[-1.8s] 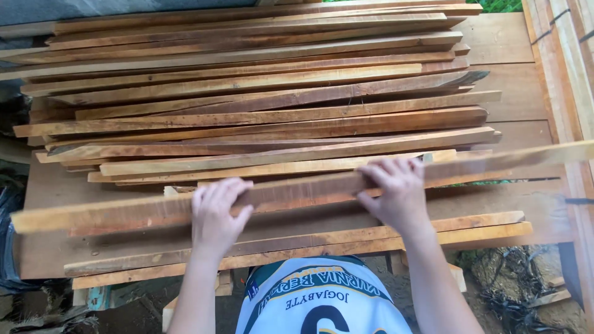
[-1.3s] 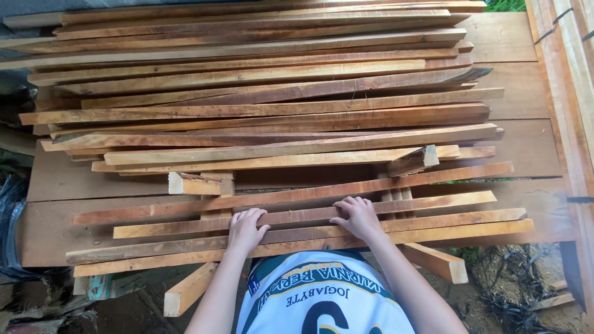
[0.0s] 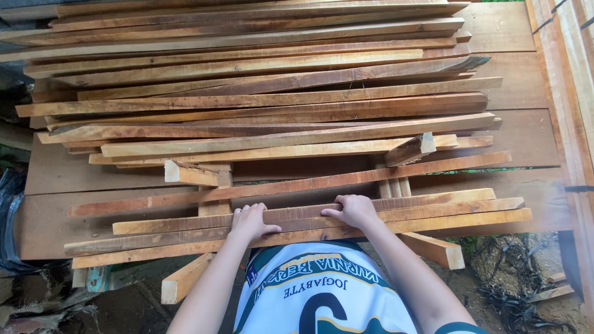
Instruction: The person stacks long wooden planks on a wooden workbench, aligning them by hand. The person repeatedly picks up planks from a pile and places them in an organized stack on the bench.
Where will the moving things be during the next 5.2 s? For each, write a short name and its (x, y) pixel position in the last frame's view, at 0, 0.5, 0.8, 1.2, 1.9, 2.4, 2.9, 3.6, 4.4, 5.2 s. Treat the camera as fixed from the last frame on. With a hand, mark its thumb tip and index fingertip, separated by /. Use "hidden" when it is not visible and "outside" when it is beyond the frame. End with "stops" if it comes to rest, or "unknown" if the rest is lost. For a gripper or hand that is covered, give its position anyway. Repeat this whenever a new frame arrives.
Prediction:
reddish-brown plank: (293, 186) (293, 186) (293, 186) (293, 186) (293, 186) (293, 186) (294, 186) (296, 200) stops
left hand: (279, 230)/(264, 215) (280, 231)/(269, 208) (286, 227)/(272, 208) (288, 231)/(273, 208) (287, 231)/(276, 206) (281, 219)/(281, 209) (283, 221)/(276, 194) (284, 221)/(269, 197) (286, 222)/(267, 199) (287, 219)/(264, 200)
right hand: (324, 213)/(337, 208) (326, 213)/(334, 200) (325, 210)/(332, 201) (319, 215)/(334, 208) (326, 213)/(331, 201) (326, 212)/(332, 204) (310, 186)/(315, 178) (308, 201)/(323, 197) (309, 204)/(323, 194) (309, 199)/(322, 195)

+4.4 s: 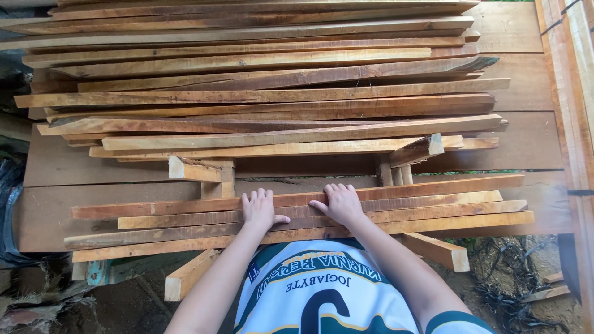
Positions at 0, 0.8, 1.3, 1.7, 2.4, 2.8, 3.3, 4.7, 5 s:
yellow plank with pointed end: (244, 62) (244, 62) (244, 62) (244, 62) (244, 62) (244, 62) (258, 66) (293, 158) (303, 209)
left hand: (289, 221)/(270, 198) (290, 219)/(266, 199) (283, 179)/(278, 170) (265, 157)/(263, 135) (259, 154)/(256, 127) (274, 105)/(256, 80) (243, 68)/(241, 51) (266, 168)/(267, 147) (277, 219)/(279, 202)
right hand: (313, 203)/(327, 193) (313, 198)/(326, 195) (326, 156)/(333, 139) (332, 154)/(334, 120) (336, 151)/(334, 121) (329, 96)/(342, 71) (333, 58)/(337, 38) (344, 160)/(352, 142) (330, 218)/(337, 202)

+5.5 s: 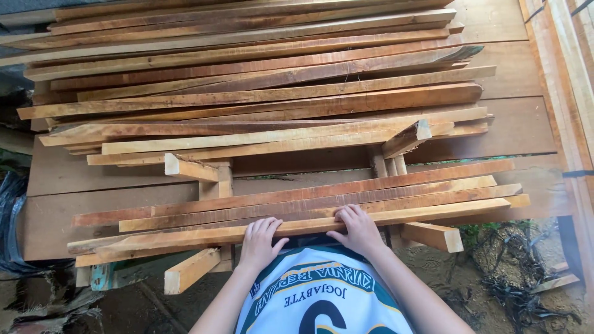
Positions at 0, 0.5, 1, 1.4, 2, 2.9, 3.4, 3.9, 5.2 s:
bunch of brown planks: (241, 24) (241, 24) (241, 24) (241, 24) (241, 24) (241, 24) (241, 24) (241, 24) (266, 26)
left hand: (285, 241)/(281, 223) (280, 241)/(280, 226) (281, 245)/(278, 229) (280, 244)/(277, 231) (282, 243)/(282, 227) (299, 233)/(303, 220) (313, 226)/(302, 218) (298, 111)/(295, 114) (205, 47)/(204, 14)
right hand: (331, 235)/(338, 222) (333, 234)/(331, 218) (335, 238)/(336, 221) (333, 238)/(332, 223) (332, 234)/(331, 219) (297, 195)/(315, 194) (295, 191)/(317, 191) (287, 75)/(294, 67) (332, 19)/outside

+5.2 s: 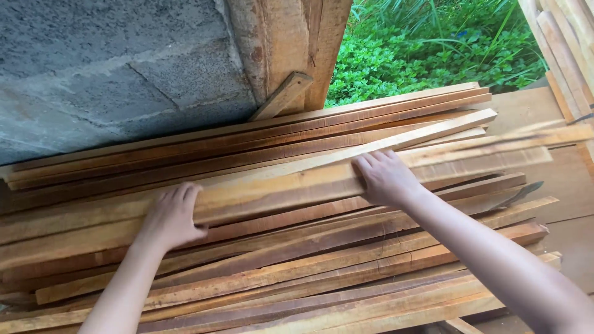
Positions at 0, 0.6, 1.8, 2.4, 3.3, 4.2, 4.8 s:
bunch of brown planks: (278, 193) (287, 286) stops
long pale plank: (260, 173) (258, 189) (268, 226) (284, 228) (281, 232) (295, 327) outside
long pale plank: hidden (258, 192) (261, 195) (278, 211) (275, 221) (286, 309) (287, 320)
long pale plank with tapered tip: hidden (253, 181) (256, 185) (273, 207) (275, 217) (286, 298) (291, 300)
left hand: (203, 231)/(200, 187) (219, 226)/(198, 199) (232, 208)/(205, 188) (242, 245)/(224, 214) (236, 256)/(231, 230) outside/(271, 323) outside/(270, 319)
right hand: (362, 186)/(359, 163) (333, 201)/(334, 163) (317, 194)/(329, 164) (360, 224)/(362, 190) (368, 215)/(366, 199) (453, 317)/(442, 286) outside/(323, 325)

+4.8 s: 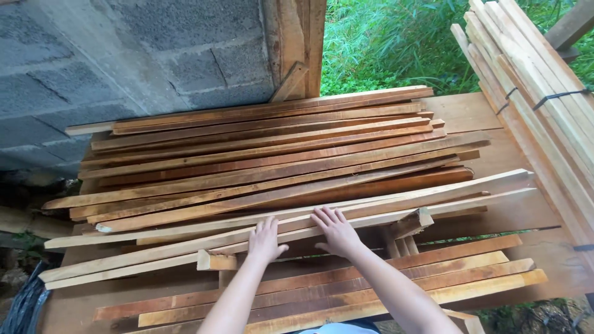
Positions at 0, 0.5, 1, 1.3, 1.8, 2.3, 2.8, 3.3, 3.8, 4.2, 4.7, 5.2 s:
long pale plank: (292, 237) (294, 233) (301, 228) (315, 272) (319, 306) (322, 307) (320, 311) (324, 310) (323, 306) (323, 310) stops
left hand: (285, 249)/(276, 221) (264, 248)/(264, 235) (276, 242)/(271, 227) (294, 288)/(295, 270) (313, 319)/(311, 301) (316, 324)/(309, 301) (314, 327)/(307, 305) (316, 329)/(309, 307) (312, 325)/(302, 301) (311, 326)/(303, 307) (314, 333)/(308, 303) outside/(324, 300)
right hand: (318, 248)/(313, 216) (325, 236)/(322, 227) (323, 236)/(334, 217) (348, 279)/(354, 261) (350, 312)/(354, 293) (351, 314)/(355, 296) (349, 318)/(354, 300) (351, 318)/(355, 300) (344, 312)/(346, 296) (342, 310)/(346, 299) (345, 290)/(349, 280) (328, 278)/(340, 280)

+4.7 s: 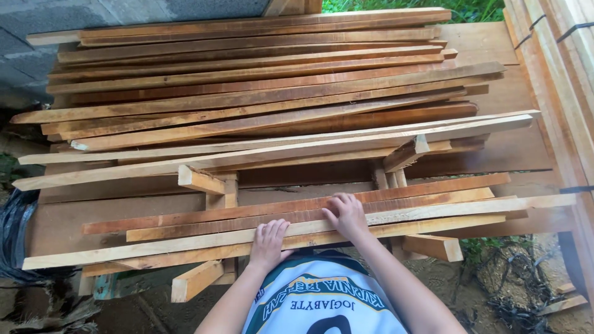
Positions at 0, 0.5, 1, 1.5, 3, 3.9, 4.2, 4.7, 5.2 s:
long pale plank: (277, 153) (277, 153) (277, 153) (277, 153) (302, 194) (292, 219) stops
left hand: (292, 251)/(287, 223) (310, 253)/(302, 221) (308, 252)/(305, 224) (306, 253)/(306, 228) (268, 213)/(272, 193) (284, 231)/(277, 216) (286, 238)/(279, 213) stops
right hand: (323, 212)/(328, 204) (306, 201)/(320, 204) (304, 205)/(320, 207) (304, 208)/(322, 210) (334, 201)/(338, 186) (324, 218)/(327, 209) (321, 222)/(327, 210) (315, 223)/(321, 209) (313, 222)/(316, 207)

